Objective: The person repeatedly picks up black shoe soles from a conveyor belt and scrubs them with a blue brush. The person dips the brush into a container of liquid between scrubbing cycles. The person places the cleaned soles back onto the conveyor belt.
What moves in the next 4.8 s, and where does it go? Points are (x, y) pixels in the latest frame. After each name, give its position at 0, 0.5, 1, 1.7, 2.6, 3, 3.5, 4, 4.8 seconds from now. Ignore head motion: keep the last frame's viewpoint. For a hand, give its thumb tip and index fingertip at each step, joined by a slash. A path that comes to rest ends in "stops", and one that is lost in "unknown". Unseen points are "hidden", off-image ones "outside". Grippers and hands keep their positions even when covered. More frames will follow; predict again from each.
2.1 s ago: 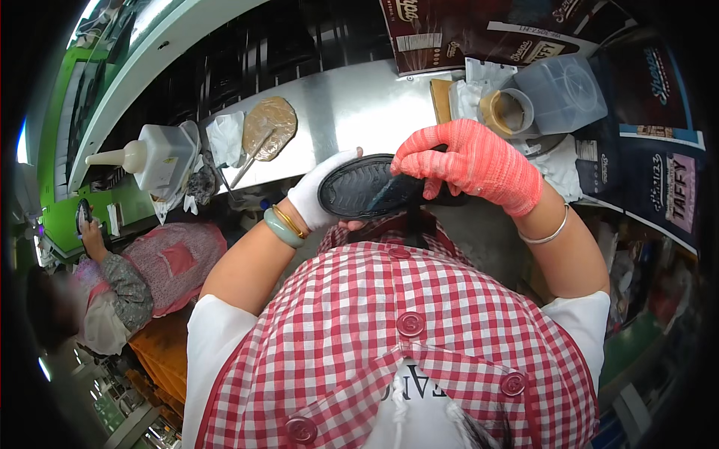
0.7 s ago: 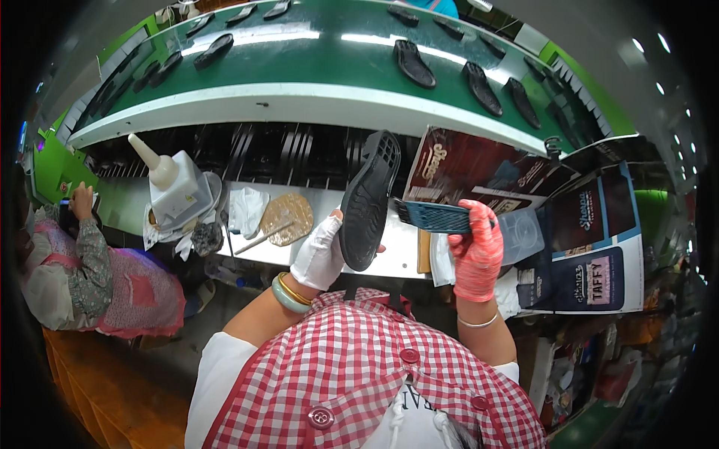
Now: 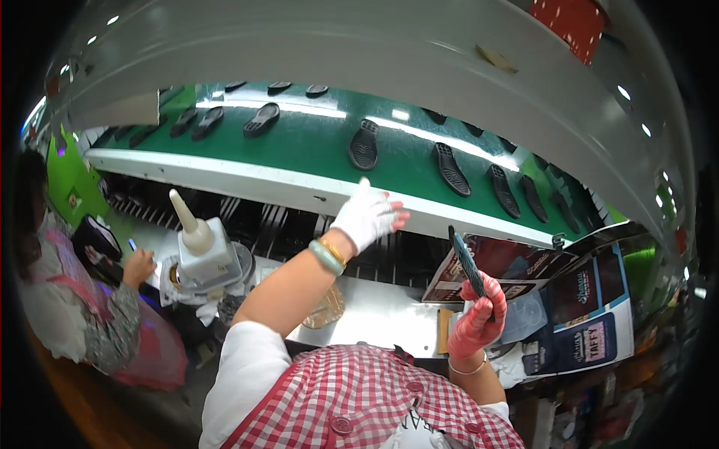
blue brush: (467, 265) (470, 323) (495, 338) (491, 336) (459, 337) (448, 342) (439, 355) (443, 359) (449, 365)
black shoe sole: (262, 119) (270, 115) (281, 114) (413, 327) (414, 336) (419, 332) (416, 327) (426, 355) (418, 367)
left hand: (369, 179)/(396, 192) (272, 117)/(250, 120) (271, 118)/(280, 121) (400, 325)/(413, 333) (386, 327)/(413, 335) (390, 325)/(419, 333) (383, 319)/(414, 317) (405, 325)/(432, 342) (410, 326)/(420, 357)
right hand: (484, 306)/(487, 285) (473, 345)/(478, 338) (508, 345)/(503, 342) (503, 334)/(498, 335) (479, 331)/(468, 329) (468, 334)/(456, 335) (457, 348)/(447, 346) (459, 342)/(446, 348) (462, 351)/(456, 355)

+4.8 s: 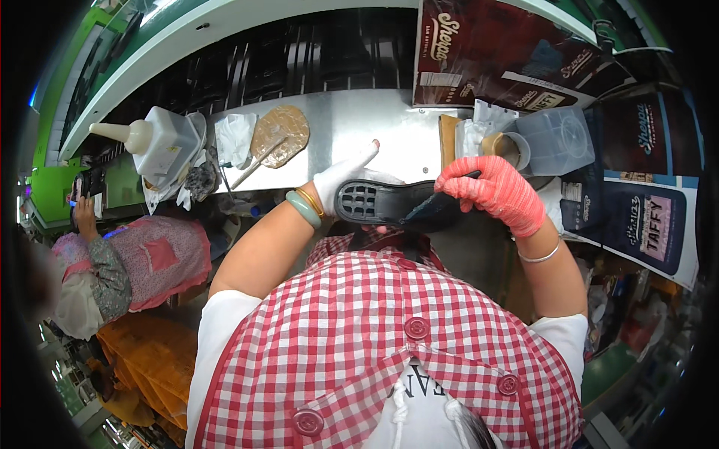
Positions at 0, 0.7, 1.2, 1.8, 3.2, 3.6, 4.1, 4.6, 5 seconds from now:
blue brush: (429, 205) (511, 160) (489, 165) (419, 167) (403, 207) (388, 206) (400, 209) (428, 217) (414, 202)
black shoe sole: (399, 203) (356, 183) (376, 153) (384, 146) (390, 154) (380, 197) (389, 210) (388, 214) (397, 207)
left hand: (375, 142)/(405, 188) (326, 184)/(356, 189) (343, 163)/(378, 163) (350, 173)/(396, 163) (338, 158)/(386, 163) (363, 169)/(397, 184) (364, 173)/(387, 201) (359, 171)/(377, 197) (371, 164)/(399, 195)
right hand: (448, 183)/(442, 188) (524, 159)/(523, 157) (523, 159)/(511, 158) (454, 164)/(441, 154) (428, 193)/(413, 190) (403, 180)/(394, 183) (405, 190)/(400, 190) (445, 198)/(436, 197) (436, 216)/(430, 199)

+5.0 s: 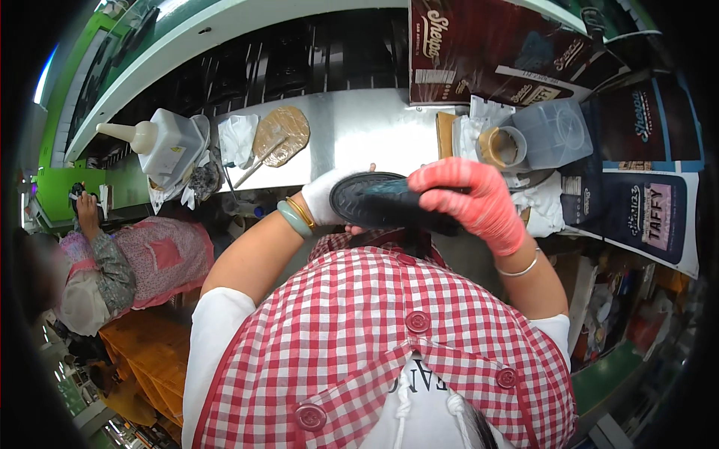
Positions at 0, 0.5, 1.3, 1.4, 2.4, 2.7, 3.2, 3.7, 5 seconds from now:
blue brush: (404, 191) (478, 119) (419, 100) (435, 115) (512, 153) (511, 159) (508, 162) (435, 144) (404, 182)
black shoe sole: (393, 202) (347, 148) outside stops
black shoe sole: hidden (106, 39) (118, 37) (146, 20) (318, 87) (393, 139) (399, 155) (394, 149) (404, 152)
left hand: (366, 159)/(393, 189) (293, 143)/(330, 142) (126, 18)/(128, 19) (137, 15)/(134, 19) (279, 112)/(300, 93) (354, 138)/(382, 146) (365, 151)/(386, 149) (335, 144)/(385, 148) (355, 128)/(409, 146)
right hand: (426, 204)/(420, 188) (504, 158)/(507, 138) (429, 125)/(436, 114) (433, 131)/(441, 121) (524, 154)/(523, 154) (526, 157)/(523, 157) (529, 162)/(522, 162) (466, 135)/(451, 134) (425, 166)/(412, 169)

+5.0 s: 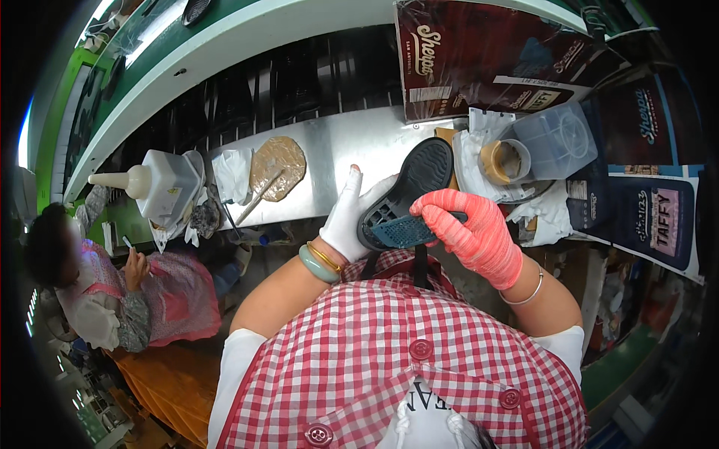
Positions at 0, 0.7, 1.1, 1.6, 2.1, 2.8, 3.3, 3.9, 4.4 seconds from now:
blue brush: (409, 229) (388, 237) (426, 238) (518, 168) (515, 176) (420, 197) (455, 161) (419, 208) (399, 244)
black shoe sole: (407, 193) (405, 239) (396, 235) (366, 187) (375, 189) (391, 171) (399, 182) (389, 177) (398, 193)
left hand: (353, 164)/(411, 177) (376, 174)/(417, 214) (369, 175)/(401, 218) (328, 189)/(354, 185) (343, 197)/(372, 198) (354, 200)/(399, 188) (363, 229)/(397, 203) (349, 208)/(394, 192) (343, 194)/(387, 194)
right hand: (430, 212)/(416, 213) (395, 220)/(392, 219) (453, 216)/(445, 220) (532, 169)/(530, 166) (536, 171)/(529, 171) (452, 187)/(437, 178) (489, 154)/(472, 144) (448, 193)/(432, 192) (421, 231)/(408, 226)

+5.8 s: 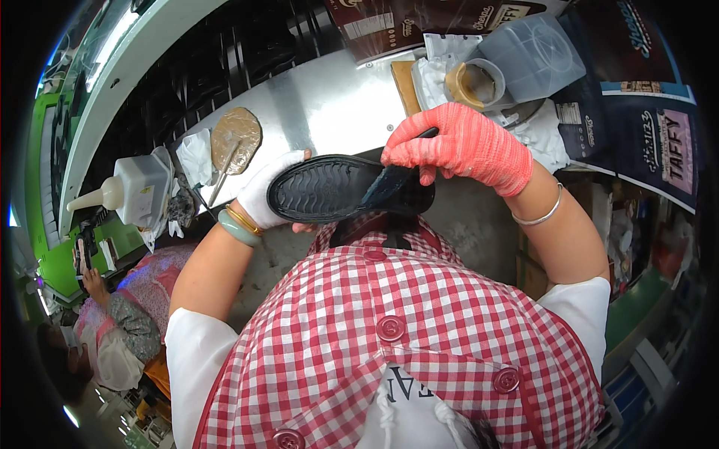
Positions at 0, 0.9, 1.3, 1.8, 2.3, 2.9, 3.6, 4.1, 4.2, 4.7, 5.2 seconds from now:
blue brush: (390, 180) (360, 74) (303, 30) (362, 79) (399, 92) (494, 102) (493, 93) (484, 100) (463, 103) (380, 120) (369, 154)
black shoe sole: (348, 189) (295, 147) (119, 22) stops
black shoe sole: hidden (75, 94) (75, 94) (78, 84) (72, 78) (272, 133) (349, 150) (337, 147) (338, 145) (345, 136) (338, 108)
left hand: (297, 148)/(329, 177) (224, 177)/(260, 157) (78, 97)/(98, 68) (81, 77)/(78, 87) (68, 84)/(76, 79) (257, 167)/(273, 120) (323, 161)/(342, 139) (296, 150)/(326, 136) (286, 150)/(328, 135) (276, 146)/(337, 123) (270, 126)/(326, 91)
right hand: (395, 156)/(393, 156) (429, 117)/(416, 84) (366, 51)/(362, 21) (389, 103)/(393, 81) (426, 98)/(429, 86) (524, 100)/(518, 97) (509, 87)/(505, 88) (516, 95)/(507, 93) (502, 92)/(487, 91) (420, 91)/(400, 95) (402, 129)/(386, 132)

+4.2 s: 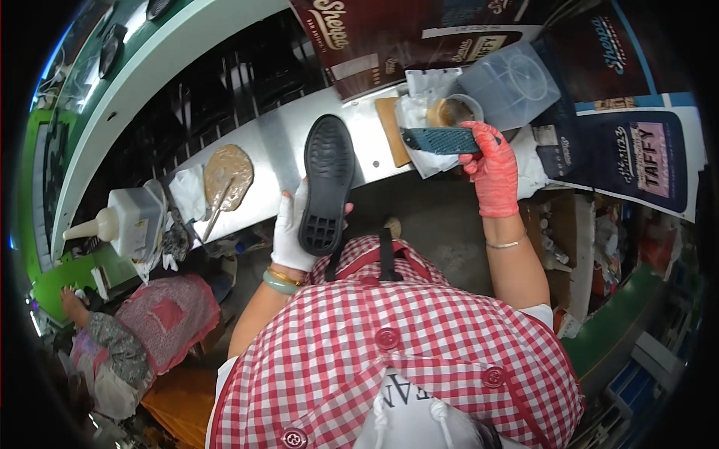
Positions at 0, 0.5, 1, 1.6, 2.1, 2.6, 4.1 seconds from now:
blue brush: (443, 140) (367, 167) (359, 201) (362, 231) (348, 238) (374, 230) (366, 180)
black shoe sole: (327, 185) (334, 179) (327, 153) (355, 181) (357, 223) (365, 228) (328, 160)
left hand: (279, 192)/(317, 175) (271, 190)/(326, 166) (264, 171)/(315, 137) (288, 169)/(353, 157) (320, 161)/(380, 183) (324, 163)/(374, 209) (289, 199)/(339, 175)
right hand: (479, 127)/(465, 126) (403, 140)/(384, 143) (388, 177)/(373, 178) (384, 202)/(371, 204) (344, 214)/(347, 214) (390, 207)/(385, 207) (405, 161)/(382, 156)

